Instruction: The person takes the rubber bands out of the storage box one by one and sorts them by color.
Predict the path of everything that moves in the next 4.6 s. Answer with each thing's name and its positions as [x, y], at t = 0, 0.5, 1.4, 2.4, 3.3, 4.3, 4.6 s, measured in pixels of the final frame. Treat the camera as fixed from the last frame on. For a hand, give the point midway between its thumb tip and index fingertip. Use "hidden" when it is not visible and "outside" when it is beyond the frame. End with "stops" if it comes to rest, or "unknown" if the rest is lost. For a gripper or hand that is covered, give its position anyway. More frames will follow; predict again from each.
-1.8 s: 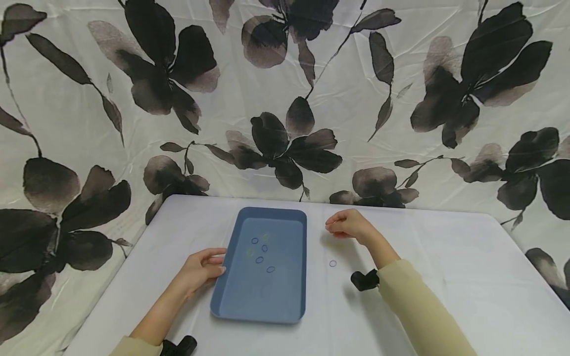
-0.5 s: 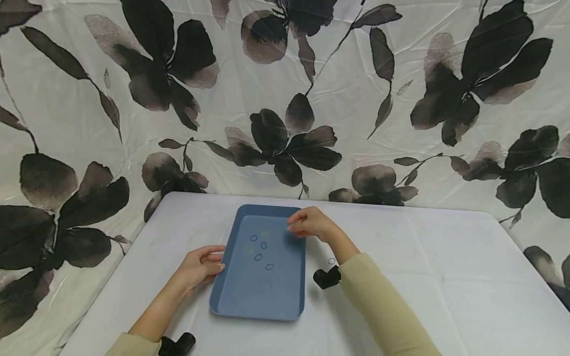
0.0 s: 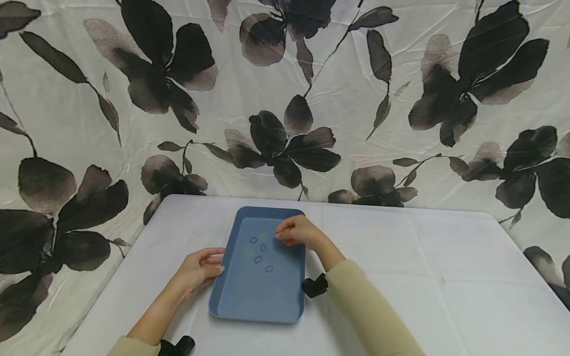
blue rubber band: [263, 247] [263, 247] [263, 248] [266, 245] [274, 240] [287, 235] [289, 236]
right hand: [269, 234] [260, 241] [256, 247] [262, 244] [267, 236] [278, 230] [281, 232]

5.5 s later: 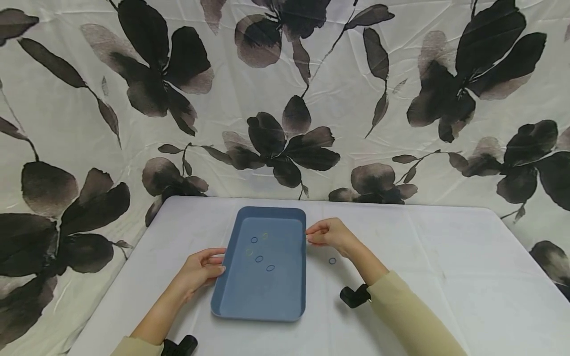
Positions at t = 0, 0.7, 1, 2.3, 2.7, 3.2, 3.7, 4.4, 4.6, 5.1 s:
blue rubber band: [307, 237] [321, 239] [327, 242] [342, 259] stops
right hand: [299, 236] [313, 238] [319, 242] [333, 256] [333, 257] [338, 253] [337, 243] [314, 229] [302, 230] [278, 242]

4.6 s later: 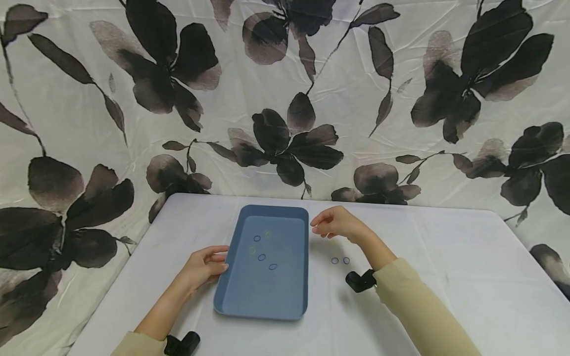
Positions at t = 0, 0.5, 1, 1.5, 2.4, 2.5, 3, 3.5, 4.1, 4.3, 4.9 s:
blue rubber band: [273, 267] [273, 267] [273, 267] [273, 267] [273, 268] [273, 268] [273, 270] [270, 268] [270, 264] [272, 262] [283, 252]
right hand: [305, 228] [280, 240] [268, 248] [259, 252] [267, 267] [267, 268] [267, 269] [265, 265] [263, 262] [265, 260] [277, 252]

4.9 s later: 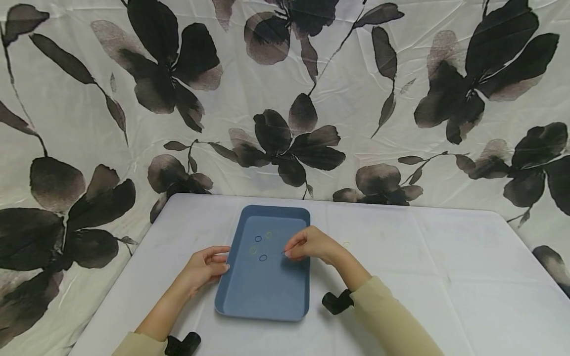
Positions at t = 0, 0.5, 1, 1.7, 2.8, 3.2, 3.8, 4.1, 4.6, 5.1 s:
blue rubber band: [285, 253] [300, 249] [317, 250] [332, 249] [353, 259] [356, 260] stops
right hand: [278, 253] [293, 248] [311, 249] [325, 249] [345, 257] [347, 259] [346, 260] [347, 260] [350, 259] [344, 245]

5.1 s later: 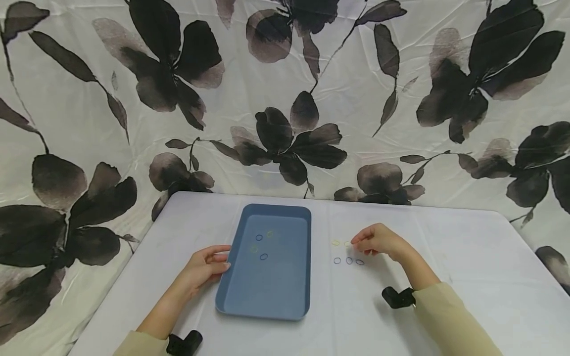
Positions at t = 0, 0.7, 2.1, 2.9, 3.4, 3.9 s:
blue rubber band: [264, 256] [264, 256] [264, 256] [264, 257] [266, 254] [271, 244]
right hand: [345, 244] [314, 230] [261, 247] [259, 257] [260, 252] [264, 243]

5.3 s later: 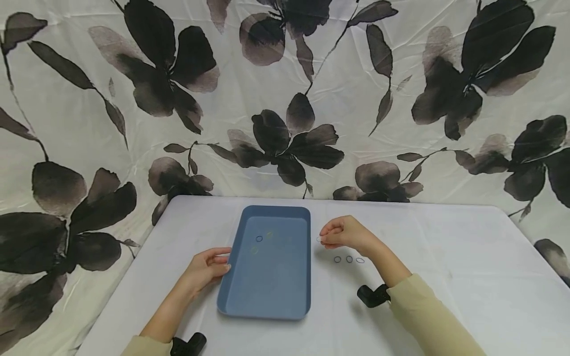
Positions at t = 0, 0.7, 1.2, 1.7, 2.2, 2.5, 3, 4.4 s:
blue rubber band: [321, 238] [336, 236] [347, 237] [357, 239] [365, 241] [367, 249] [370, 257] [370, 261]
right hand: [312, 238] [328, 237] [340, 236] [350, 238] [357, 240] [359, 248] [361, 255] [360, 257]

